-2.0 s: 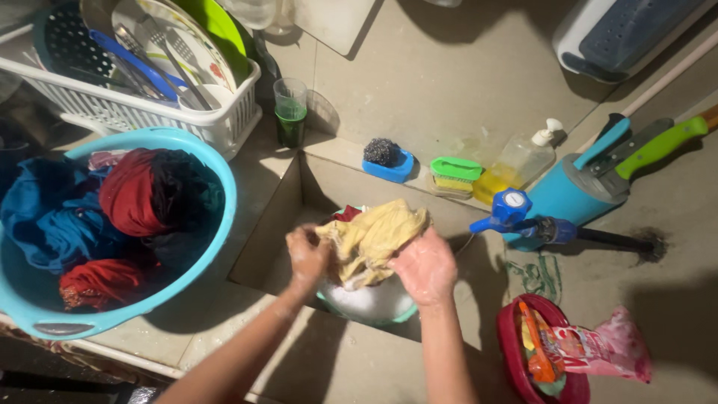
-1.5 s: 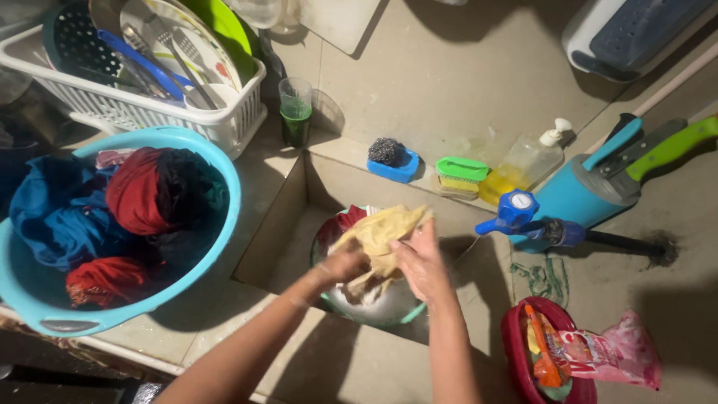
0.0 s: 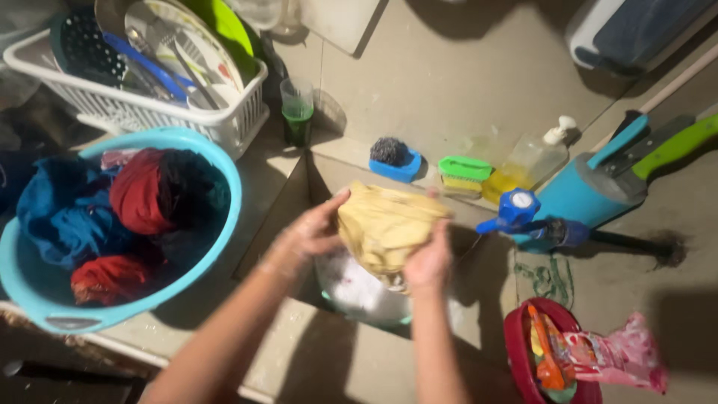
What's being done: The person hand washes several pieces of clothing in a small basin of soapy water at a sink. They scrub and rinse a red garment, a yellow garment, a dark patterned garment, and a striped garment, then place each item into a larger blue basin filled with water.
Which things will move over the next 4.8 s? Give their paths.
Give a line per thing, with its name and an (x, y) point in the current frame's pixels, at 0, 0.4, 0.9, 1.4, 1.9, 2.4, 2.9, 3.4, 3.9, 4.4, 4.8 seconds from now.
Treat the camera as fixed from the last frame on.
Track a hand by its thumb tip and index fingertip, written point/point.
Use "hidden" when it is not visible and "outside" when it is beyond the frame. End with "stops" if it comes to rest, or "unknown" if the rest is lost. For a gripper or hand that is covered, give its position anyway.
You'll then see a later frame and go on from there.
yellow garment: (386, 228) (362, 285) (378, 252) (400, 265) (374, 237) (398, 270) (374, 257) (333, 270) (326, 277) (378, 226) (401, 222)
left hand: (360, 209)/(370, 214) (380, 226)/(393, 228) (362, 218)/(371, 219) (396, 245)/(382, 245) (380, 186)/(389, 194) (367, 225)/(379, 232) (374, 279)/(369, 256) (375, 284)/(361, 255) (370, 290)/(363, 274) (380, 248)/(380, 228) (402, 215)/(399, 202)
right hand: (437, 224)/(427, 203) (398, 212)/(403, 205) (411, 214)/(413, 221) (403, 209)/(404, 211) (396, 254)/(392, 243) (341, 235)/(342, 234) (399, 242)/(395, 245) (364, 292)/(361, 288) (365, 290)/(363, 281) (393, 197)/(397, 186) (429, 218)/(409, 221)

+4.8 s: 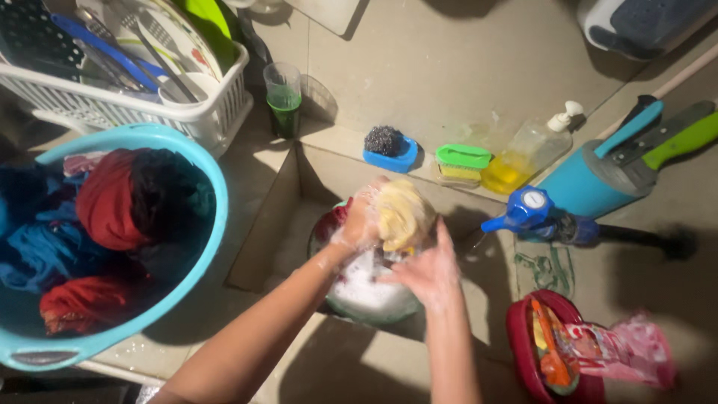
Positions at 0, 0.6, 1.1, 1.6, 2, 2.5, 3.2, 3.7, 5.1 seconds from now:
yellow garment: (401, 215) (379, 223) (375, 244) (370, 253) (301, 186) (173, 191) (149, 186) stops
left hand: (403, 214)/(399, 199) (363, 189)/(375, 185) (377, 215)/(389, 224) (382, 231)/(390, 241) (278, 151)/(277, 161) (135, 155)/(108, 158) (329, 260)/(333, 251) (333, 265)/(329, 262) (332, 262)/(331, 246)
right hand: (433, 218)/(410, 218) (395, 202)/(379, 198) (395, 219)/(392, 218) (385, 221)/(388, 222) (338, 177)/(329, 163) (177, 161)/(173, 144) (346, 285)/(351, 276) (347, 256)/(344, 260) (388, 283)/(394, 279)

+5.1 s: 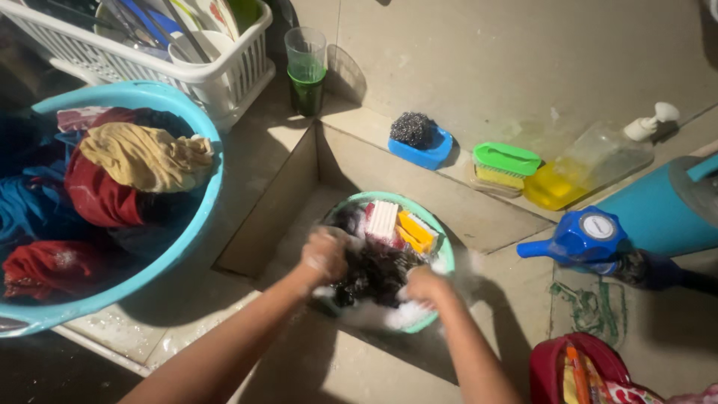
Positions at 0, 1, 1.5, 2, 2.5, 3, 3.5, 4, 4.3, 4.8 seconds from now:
dark patterned garment: (370, 273) (377, 287) (431, 177) (371, 272) (399, 241) (425, 213) (358, 253) (355, 265) (355, 260) (369, 270)
left hand: (344, 261)/(346, 244) (401, 270)/(400, 268) (456, 60)/(455, 75) (369, 236)/(386, 253) (424, 195)/(436, 229) (414, 132)/(432, 157) (382, 246)/(391, 257) (291, 348)/(290, 265) outside/(341, 303) (354, 267)/(351, 248)
right hand: (402, 294)/(410, 289) (387, 266)/(389, 250) (434, 261)/(431, 238) (344, 238)/(372, 223) (379, 244)/(398, 227) (470, 246)/(457, 220) (362, 237)/(384, 223) (377, 265)/(379, 254) (385, 287)/(391, 278) (381, 270)/(381, 255)

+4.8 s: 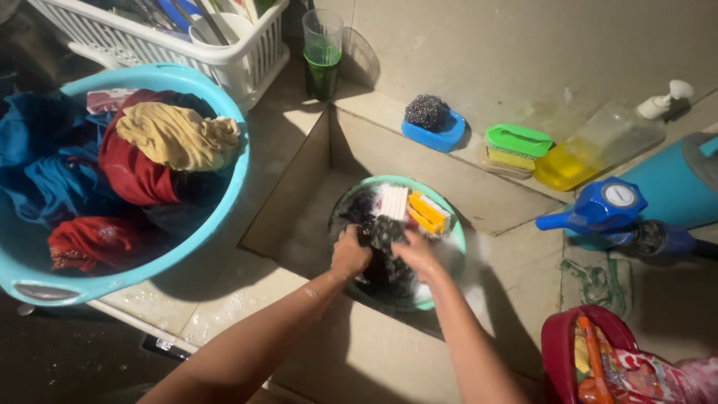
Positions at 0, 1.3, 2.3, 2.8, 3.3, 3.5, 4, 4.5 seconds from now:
dark patterned garment: (381, 249) (363, 233) (376, 234) (368, 249) (371, 249) (367, 246) (368, 249) (375, 243)
white ridged soap bar: (393, 202) (393, 202) (395, 205) (397, 207) (434, 224) (405, 258) (407, 247) (410, 233)
left hand: (367, 247)/(363, 228) (355, 225)/(362, 228) (378, 236)/(390, 246) (363, 236)/(371, 237) (373, 239)/(386, 249) (375, 246)/(385, 256) (361, 253)/(363, 262) (402, 236)/(412, 247)
right hand: (393, 249)/(391, 236) (402, 208)/(403, 207) (395, 205)/(408, 199) (392, 210)/(406, 204) (448, 212)/(437, 210) (409, 243)/(399, 239) (406, 280)/(405, 275) (417, 226)/(401, 220)

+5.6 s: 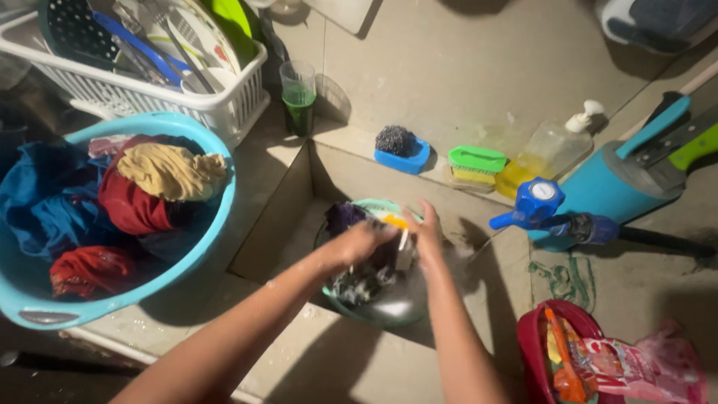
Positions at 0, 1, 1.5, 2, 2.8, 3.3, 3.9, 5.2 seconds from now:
dark patterned garment: (365, 275) (381, 273) (414, 238) (381, 272) (400, 251) (401, 258) (407, 253) (372, 250)
left hand: (394, 229)/(394, 247) (393, 245)/(399, 241) (389, 229)/(399, 227) (386, 254)/(397, 249) (351, 268)/(358, 257) (386, 290)/(397, 268) (379, 298)/(387, 286) (381, 240)/(392, 241)
right hand: (415, 213)/(417, 202) (398, 230)/(405, 222) (469, 192)/(460, 175) (402, 219)/(410, 216) (450, 232)/(446, 207) (369, 267)/(364, 258) (399, 246)/(391, 236) (364, 251)/(369, 239)

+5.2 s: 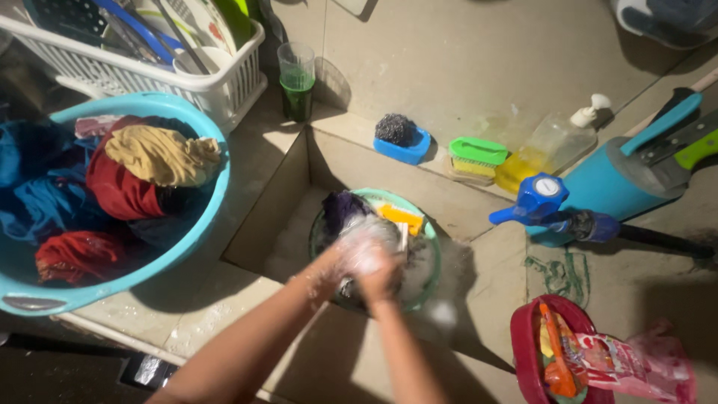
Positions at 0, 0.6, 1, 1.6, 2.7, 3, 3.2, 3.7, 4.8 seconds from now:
dark patterned garment: (370, 247) (383, 248) (389, 250) (426, 237) (373, 257) (393, 241) (400, 207) (366, 241) (381, 204)
left hand: (380, 237)/(390, 238) (377, 232)/(400, 188) (387, 267)/(384, 192) (401, 258)/(400, 241) (387, 215)/(401, 227) (412, 198)/(432, 211) (364, 146)/(394, 151) (351, 241)/(365, 241) (375, 199)/(379, 201)
right hand: (362, 248)/(368, 235) (369, 289)/(379, 279) (434, 222)/(415, 216) (446, 179)/(442, 176) (412, 220)/(418, 211) (394, 253)/(415, 232) (422, 247)/(415, 235) (358, 244)/(378, 229) (410, 244)/(406, 238)

